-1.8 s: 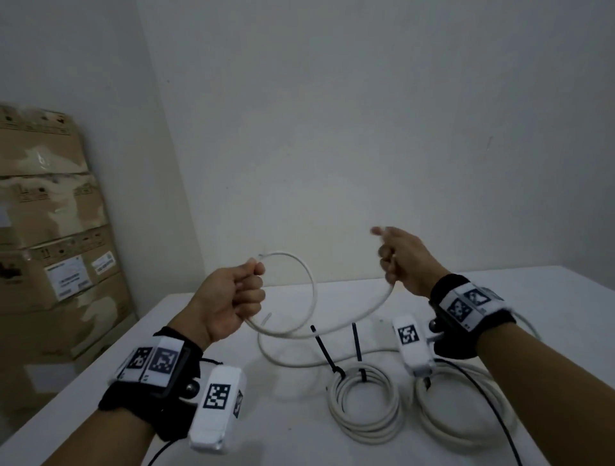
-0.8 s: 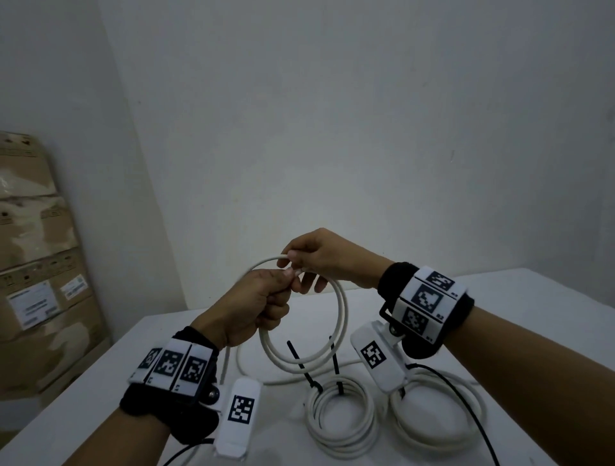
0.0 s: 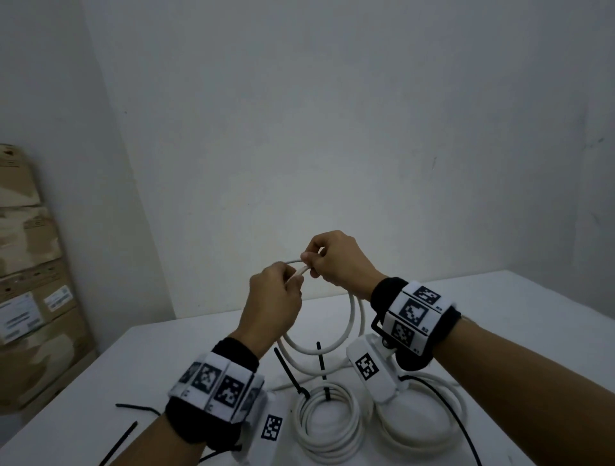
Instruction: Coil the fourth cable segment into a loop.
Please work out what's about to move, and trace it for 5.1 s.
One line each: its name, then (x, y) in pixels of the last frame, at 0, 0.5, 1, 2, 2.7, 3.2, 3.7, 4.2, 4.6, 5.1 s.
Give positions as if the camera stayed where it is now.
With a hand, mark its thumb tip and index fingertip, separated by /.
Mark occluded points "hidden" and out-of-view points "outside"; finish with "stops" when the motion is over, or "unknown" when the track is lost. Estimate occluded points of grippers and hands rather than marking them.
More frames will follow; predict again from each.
long white cable: (321, 324) (328, 314) (320, 312) (304, 290) (275, 270) (268, 275) (267, 289) (267, 283) (255, 257) (240, 262)
left hand: (297, 270)/(299, 278) (314, 265)/(298, 258) (306, 254)/(316, 272) (283, 247)/(292, 259) (255, 224)/(265, 236) (238, 230)/(248, 240) (240, 249)/(248, 259) (232, 235)/(247, 249) (212, 215)/(228, 227) (193, 228)/(209, 239)
right hand: (303, 251)/(305, 261) (302, 248)/(307, 258) (299, 241)/(305, 255) (313, 239)/(316, 240) (255, 334)/(266, 346) (277, 343)/(278, 331) (304, 264)/(290, 264) (295, 270)/(296, 254) (256, 313)/(242, 353) (313, 268)/(309, 264)

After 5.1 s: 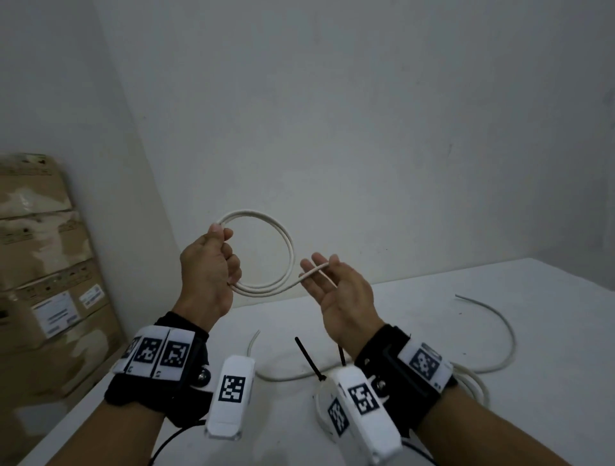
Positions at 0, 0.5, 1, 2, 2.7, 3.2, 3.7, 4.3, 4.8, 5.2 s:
long white cable: (259, 256) (293, 298) (305, 324) (310, 334) (314, 339) (315, 326) (303, 334) (275, 358) (198, 393) (120, 425)
left hand: (214, 224)/(230, 234) (256, 265)/(265, 278) (288, 280)/(296, 297) (281, 280)/(291, 296) (293, 288)/(301, 296) (262, 300)/(285, 293) (275, 297)/(280, 310) (262, 291)/(259, 322) (185, 327)/(199, 353) (126, 355)/(106, 374)
right hand: (329, 259)/(326, 255) (348, 244)/(342, 239) (314, 271)/(301, 275) (305, 277)/(300, 288) (306, 285)/(302, 296) (315, 273)/(308, 281) (299, 280)/(296, 290) (272, 304)/(276, 319) (205, 337)/(210, 355) (187, 394)/(198, 394)

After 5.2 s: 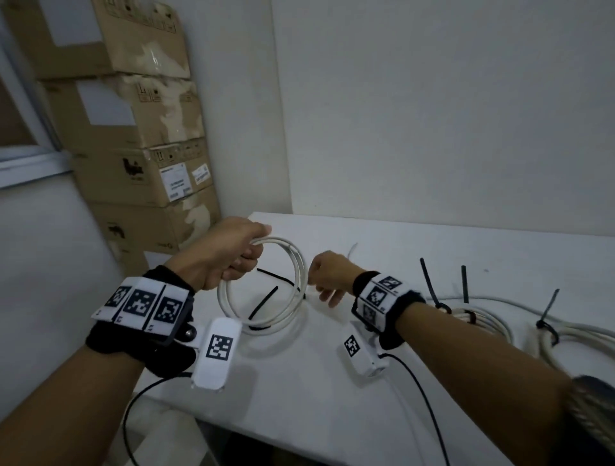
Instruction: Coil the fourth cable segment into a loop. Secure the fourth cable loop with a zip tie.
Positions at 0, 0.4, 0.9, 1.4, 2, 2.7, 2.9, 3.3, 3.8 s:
long white cable: (263, 286) (260, 280) (342, 247) (408, 242) (408, 266) (426, 278) (429, 286) (432, 281) (424, 284)
black zip tie: (283, 279) (287, 266) (451, 180) (502, 213) (484, 198) (508, 203) (523, 230) (527, 228) (510, 245)
left hand: (268, 226)/(255, 237) (260, 219)/(243, 225) (331, 188)/(321, 196) (399, 178)/(391, 194) (414, 201)/(425, 206) (419, 210)/(433, 211) (426, 221)/(442, 231) (442, 216)/(463, 223) (439, 224)/(454, 238)
right hand: (303, 278)/(312, 282) (312, 277)/(315, 283) (417, 233)/(434, 230) (443, 253)/(439, 254) (445, 238)/(438, 237) (468, 215)/(466, 211) (468, 217)/(463, 210) (462, 205)/(461, 200) (453, 221)/(447, 219)

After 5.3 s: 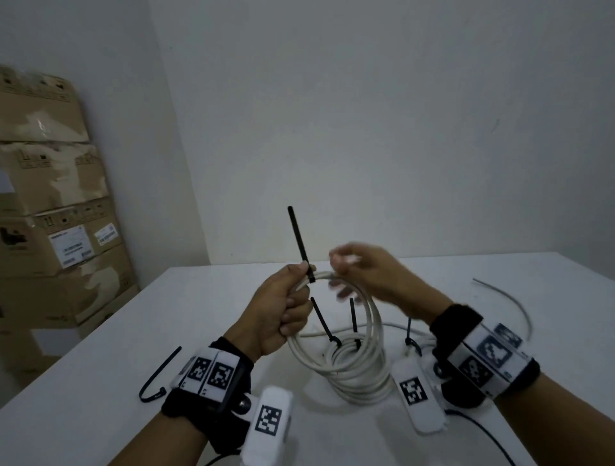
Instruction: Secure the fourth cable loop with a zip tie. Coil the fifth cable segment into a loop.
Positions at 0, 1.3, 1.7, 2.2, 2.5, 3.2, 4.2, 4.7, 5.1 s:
long white cable: (334, 325) (463, 362) (462, 370) (463, 363) (463, 366) (458, 369) stops
black zip tie: (302, 247) (440, 308) (446, 316) (452, 311) (451, 315) (442, 316) stops
short white cable: (394, 326) (394, 326) (394, 326) (394, 326) (394, 326) (437, 308) (356, 179) (346, 150) (353, 168)
left hand: (305, 262)/(312, 272) (417, 341)/(414, 341) (403, 342)/(405, 335) (409, 341)/(415, 341) (428, 343)/(415, 342) (399, 276)/(392, 275) (308, 181)/(313, 199) (292, 194)/(315, 208) (334, 246)/(334, 240)
right hand: (329, 256)/(327, 258) (465, 341)/(452, 322) (461, 352)/(466, 345) (480, 348)/(481, 352) (479, 355)/(478, 350) (484, 295)/(491, 298) (399, 215)/(413, 221) (373, 167)/(374, 174) (385, 183)/(382, 192)

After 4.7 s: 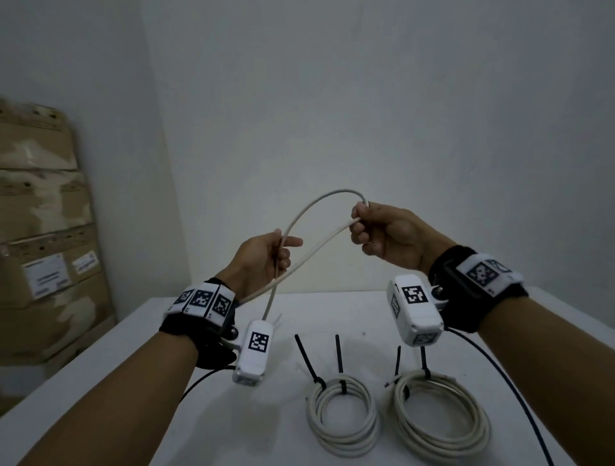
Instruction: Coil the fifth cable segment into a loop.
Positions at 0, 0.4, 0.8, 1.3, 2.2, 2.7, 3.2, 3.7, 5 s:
short white cable: (329, 193) (335, 211) (333, 210) (295, 226) (322, 252) (327, 252) (332, 276) (308, 300) (270, 261)
left hand: (277, 230)/(300, 244) (317, 285)/(317, 278) (333, 285)/(329, 286) (306, 255)/(322, 266) (322, 275)/(346, 276) (336, 280)/(359, 295) (303, 220)/(306, 235) (290, 251)/(297, 263) (233, 211)/(239, 230)
right hand: (356, 208)/(356, 215) (368, 221)/(366, 231) (343, 207)/(350, 219) (323, 249)/(330, 267) (361, 247)/(345, 242) (354, 228)/(338, 231) (345, 230)/(331, 243) (301, 240)/(300, 258) (306, 283)/(303, 284)

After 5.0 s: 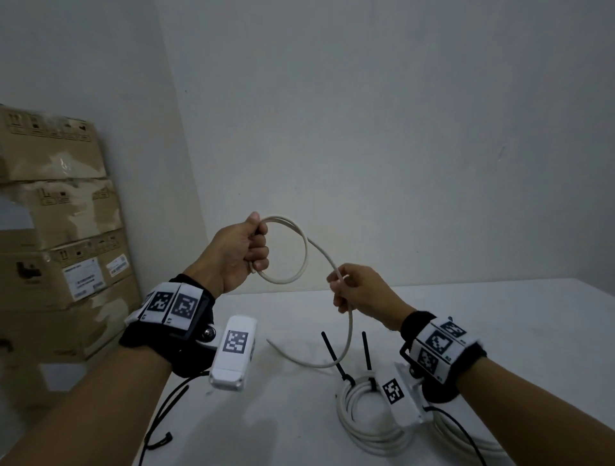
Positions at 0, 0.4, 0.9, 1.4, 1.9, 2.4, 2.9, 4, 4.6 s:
short white cable: (296, 259) (286, 242) (294, 256) (317, 273) (317, 304) (316, 320) (304, 310) (305, 283) (293, 261)
left hand: (257, 210)/(264, 229) (242, 198)/(252, 215) (257, 212)/(263, 228) (274, 253)/(278, 262) (293, 267)/(304, 278) (300, 281)/(309, 290) (297, 257)/(301, 277) (278, 233)/(276, 260) (251, 228)/(257, 251)
right hand: (332, 280)/(328, 281) (333, 303)/(310, 288) (337, 332)/(347, 329) (370, 232)/(367, 243) (323, 279)/(320, 293) (298, 266)/(322, 274) (305, 250)/(312, 260) (321, 247)/(326, 272) (333, 263)/(325, 246)

